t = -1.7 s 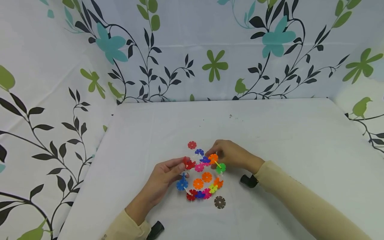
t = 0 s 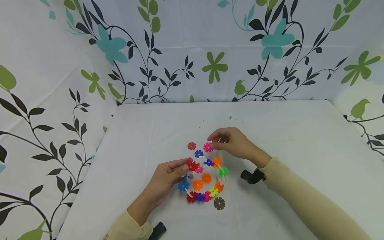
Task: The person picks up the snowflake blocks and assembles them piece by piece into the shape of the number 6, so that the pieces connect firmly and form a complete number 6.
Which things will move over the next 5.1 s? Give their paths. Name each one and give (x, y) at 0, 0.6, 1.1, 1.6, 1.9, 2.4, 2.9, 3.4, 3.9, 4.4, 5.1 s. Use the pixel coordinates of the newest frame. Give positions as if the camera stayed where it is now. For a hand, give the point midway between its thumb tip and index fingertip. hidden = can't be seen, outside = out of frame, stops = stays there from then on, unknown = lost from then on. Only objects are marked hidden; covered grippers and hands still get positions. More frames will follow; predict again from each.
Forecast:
multicolored snowflake block ring assembly: (203, 179) (203, 179) (202, 179) (203, 181) (202, 183) (202, 183) (202, 183) (199, 183) (199, 183) (197, 187) (195, 189)
pink snowflake block: (208, 147) (199, 150) (196, 153) (196, 155) (196, 155) (194, 157) (192, 158) (187, 158) (183, 156) stops
left hand: (187, 163) (189, 162) (189, 162) (190, 165) (191, 165) (190, 165) (189, 164) (186, 164) (183, 162) (181, 162) (179, 160)
right hand: (206, 146) (199, 147) (196, 149) (194, 151) (193, 152) (192, 155) (190, 153) (206, 136) (202, 148) (195, 153) (196, 156)

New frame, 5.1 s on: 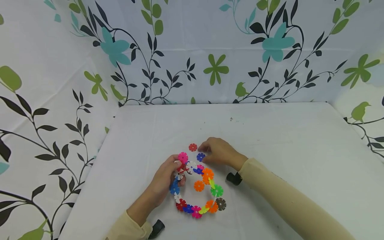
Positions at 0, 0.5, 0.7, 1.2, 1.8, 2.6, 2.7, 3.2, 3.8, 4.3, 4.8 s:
multicolored snowflake block ring assembly: (196, 189) (195, 189) (195, 190) (200, 189) (202, 187) (202, 187) (202, 187) (201, 188) (200, 189) (185, 186) (183, 183)
pink snowflake block: (182, 158) (182, 159) (184, 159) (189, 159) (191, 157) (192, 158) (193, 159) (192, 161) (191, 162) (173, 159) (171, 156)
dark blue snowflake block: (201, 157) (203, 157) (203, 154) (201, 150) (200, 149) (197, 149) (197, 150) (195, 153) (194, 153) (175, 150) (173, 147)
left hand: (181, 161) (181, 162) (182, 162) (188, 162) (190, 160) (190, 161) (190, 161) (190, 161) (189, 162) (171, 159) (167, 154)
right hand: (198, 157) (200, 156) (200, 152) (199, 147) (199, 147) (196, 148) (195, 149) (194, 150) (193, 149) (211, 143) (215, 171)

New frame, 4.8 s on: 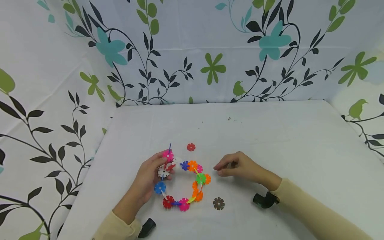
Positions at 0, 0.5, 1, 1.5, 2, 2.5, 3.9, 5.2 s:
pink snowflake block: (168, 156) (166, 155) (164, 157) (165, 157) (170, 157) (173, 158) (176, 161) (165, 159)
dark blue snowflake block: (170, 147) (167, 147) (165, 149) (167, 149) (172, 150) (175, 151) (178, 155) hidden
brown snowflake block: (218, 203) (218, 203) (219, 204) (213, 191) (203, 160) (186, 143) (181, 148) (167, 143)
left hand: (165, 155) (163, 153) (161, 154) (163, 154) (169, 154) (171, 155) (176, 159) (163, 148)
right hand: (213, 171) (215, 200) (216, 201) (213, 188) (201, 158) (186, 141) (179, 144) (205, 147)

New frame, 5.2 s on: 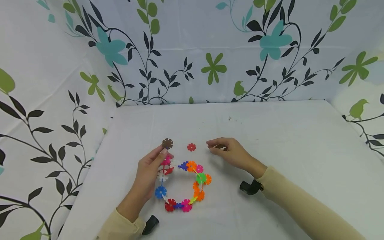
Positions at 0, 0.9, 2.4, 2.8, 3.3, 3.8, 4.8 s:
multicolored snowflake block ring assembly: (181, 185) (180, 184) (187, 187) (187, 187) (187, 187) (187, 189) (187, 194)
pink snowflake block: (166, 159) (163, 159) (173, 165) (174, 165) (174, 165) (174, 167) (172, 170)
dark blue snowflake block: hidden (163, 151) hidden hidden (177, 157) hidden hidden
brown snowflake block: (167, 143) (164, 143) (175, 147) (177, 147) (179, 148) (178, 150) (176, 154)
orange snowflake block: (208, 179) (208, 179) (199, 149) (190, 144) (187, 143) (185, 146) (182, 151)
left hand: (164, 148) (159, 147) (174, 152) stops
right hand: (205, 147) (207, 176) (198, 150) (190, 143) (186, 143) (186, 145) (184, 149)

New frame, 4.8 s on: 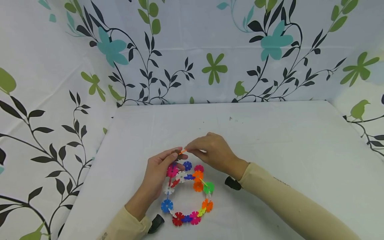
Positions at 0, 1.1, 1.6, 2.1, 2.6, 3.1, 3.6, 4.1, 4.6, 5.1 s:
pink snowflake block: (172, 171) (168, 172) (167, 172) (167, 172) (168, 173) (170, 173) (170, 173) (170, 173) (173, 175) (169, 179)
pink snowflake block: (199, 168) (199, 168) (199, 168) (203, 163) (193, 146) (189, 146) (189, 146) (188, 146) (189, 147) (184, 154)
right hand: (185, 149) (193, 170) (194, 170) (199, 162) (193, 146) (190, 144) (189, 144) (187, 144) (187, 147) (185, 149)

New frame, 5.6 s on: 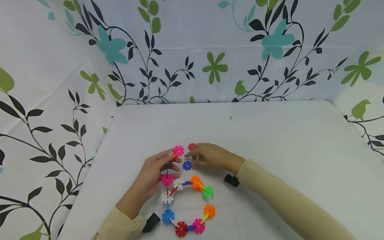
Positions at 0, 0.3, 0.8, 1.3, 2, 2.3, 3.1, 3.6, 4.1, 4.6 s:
dark blue snowflake block: (187, 165) (188, 166) (199, 164) (195, 145) (190, 150) (190, 151) (190, 154) (186, 152) stops
red snowflake block: (191, 147) (191, 147) (191, 147) (191, 147) (191, 147) (191, 147) (191, 147) (191, 147) (199, 153) (207, 159)
right hand: (186, 162) (185, 168) (194, 163) (191, 146) (187, 151) (186, 151) (186, 155) (192, 145) (197, 157) (203, 159)

